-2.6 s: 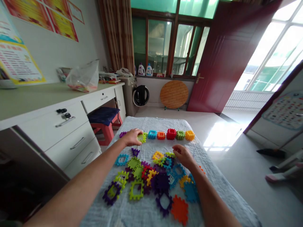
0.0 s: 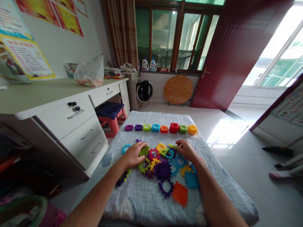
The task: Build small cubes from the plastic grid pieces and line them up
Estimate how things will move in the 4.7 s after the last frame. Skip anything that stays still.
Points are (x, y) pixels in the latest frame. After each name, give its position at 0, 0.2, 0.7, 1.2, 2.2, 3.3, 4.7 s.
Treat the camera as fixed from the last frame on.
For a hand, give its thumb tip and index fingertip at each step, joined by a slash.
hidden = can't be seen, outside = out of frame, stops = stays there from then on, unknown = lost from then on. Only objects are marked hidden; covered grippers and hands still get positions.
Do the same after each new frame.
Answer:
dark indigo solid square piece: (163, 170) (163, 170) (163, 170) (164, 158) (167, 149) (166, 147) (161, 150)
green solid square piece: (144, 151) (144, 150) (147, 147) (144, 145) stops
left hand: (145, 157)/(149, 146) (146, 152)/(147, 140) (146, 156)/(149, 154) stops
right hand: (178, 147)/(176, 144) (177, 147)/(175, 145) (169, 157)/(167, 155) (170, 156)/(166, 153) (168, 155)/(164, 145) (169, 153)/(169, 148) (163, 156)/(161, 144)

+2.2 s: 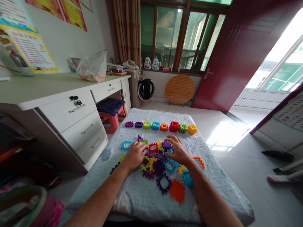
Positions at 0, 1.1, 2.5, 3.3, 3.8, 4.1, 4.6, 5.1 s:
dark indigo solid square piece: (167, 146) (165, 144) (160, 147) (161, 146) (161, 145) (148, 134) (139, 121) (140, 122)
right hand: (167, 153)/(163, 142) (168, 151)/(169, 146) (162, 154)/(160, 141) (162, 154)/(159, 141) (163, 152)/(162, 140) (165, 149)/(165, 137) (169, 146)/(166, 139) (169, 145)/(166, 140)

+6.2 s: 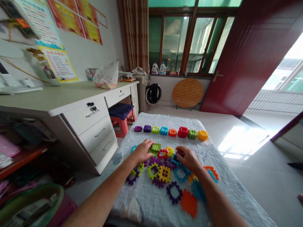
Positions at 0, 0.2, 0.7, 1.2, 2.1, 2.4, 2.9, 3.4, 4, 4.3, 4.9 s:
purple solid square piece: hidden hidden hidden hidden (162, 168) (162, 168) (162, 168) (164, 167) (167, 168) (168, 162) (159, 163)
yellow window grid piece: (165, 174) (165, 174) (165, 174) (165, 174) (171, 168) hidden hidden hidden hidden hidden hidden
left hand: (151, 154)/(156, 145) (145, 152)/(149, 149) (145, 166)/(146, 158) (149, 159)/(151, 158) (154, 157)/(160, 154) (154, 159)/(159, 157) (155, 161)/(160, 159) (151, 170)/(162, 158) (156, 172)/(163, 158) (157, 170)/(165, 153) (159, 172)/(165, 149)
right hand: (178, 155)/(175, 151) (178, 156)/(175, 151) (177, 156)/(175, 152) (174, 158)/(171, 154) (176, 160)/(174, 159) (166, 171)/(163, 170) (176, 161)/(173, 160) (166, 176)/(166, 163) (169, 177)/(167, 165) (169, 170)/(169, 159) (165, 165)/(162, 151)

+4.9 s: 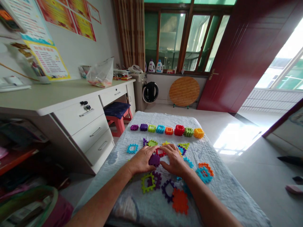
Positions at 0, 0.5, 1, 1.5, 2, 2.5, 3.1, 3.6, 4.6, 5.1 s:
left hand: (155, 170)/(161, 147) (154, 168)/(160, 149) (151, 165)/(157, 153) (149, 166)/(156, 152) (150, 164)/(157, 149) (154, 165)/(158, 151) (153, 164)/(158, 151) (153, 165)/(159, 151) (153, 166)/(159, 152) (153, 168)/(160, 154)
right hand: (161, 163)/(157, 149) (170, 160)/(161, 153) (168, 160)/(161, 155) stops

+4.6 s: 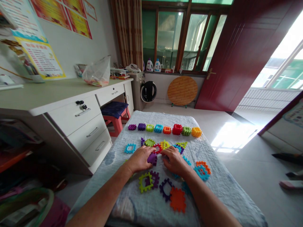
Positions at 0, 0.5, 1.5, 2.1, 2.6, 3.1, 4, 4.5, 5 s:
purple solid square piece: (152, 159) (152, 161) (127, 135) (130, 123) (133, 124) stops
green solid square piece: (150, 143) (150, 143) (150, 143) (150, 143) (150, 143) (150, 143) (150, 143) (152, 143) (159, 160)
left hand: (151, 165)/(157, 152) (151, 167)/(157, 154) (127, 140)/(129, 132) (130, 128)/(132, 121) (130, 129)/(135, 124) (130, 129)/(136, 123) (141, 150)/(145, 141) (149, 146)/(152, 145) (160, 154)/(163, 155)
right hand: (165, 160)/(160, 156) (166, 160)/(159, 155) (165, 159)/(160, 157) (166, 158)/(161, 156) (166, 158)/(162, 158) (166, 158)/(161, 156) (177, 148)/(173, 145) (175, 149)/(172, 147) (175, 150)/(171, 148)

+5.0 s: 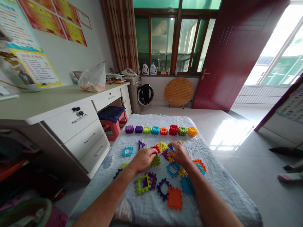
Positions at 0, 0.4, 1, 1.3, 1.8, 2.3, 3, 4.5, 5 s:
green solid square piece: (155, 161) (155, 162) (155, 162) (155, 162) (155, 162) (155, 162) (154, 162) (183, 130) (182, 129)
green solid square piece: (144, 153) (145, 152) (145, 151) (153, 155) (161, 153) (155, 159) (155, 160) (183, 128) (182, 128)
left hand: (157, 154)/(160, 156) (145, 155)/(148, 147) (143, 150)/(145, 151) (151, 149)/(153, 148) (145, 142)/(144, 138) (129, 145)/(130, 144) stops
right hand: (171, 150)/(168, 148) (171, 151)/(167, 149) (170, 151)/(167, 149) (163, 158)/(161, 141) (158, 161)/(159, 148) (153, 170)/(153, 155) (155, 170)/(153, 157) (184, 133)/(183, 126) (184, 131)/(181, 125)

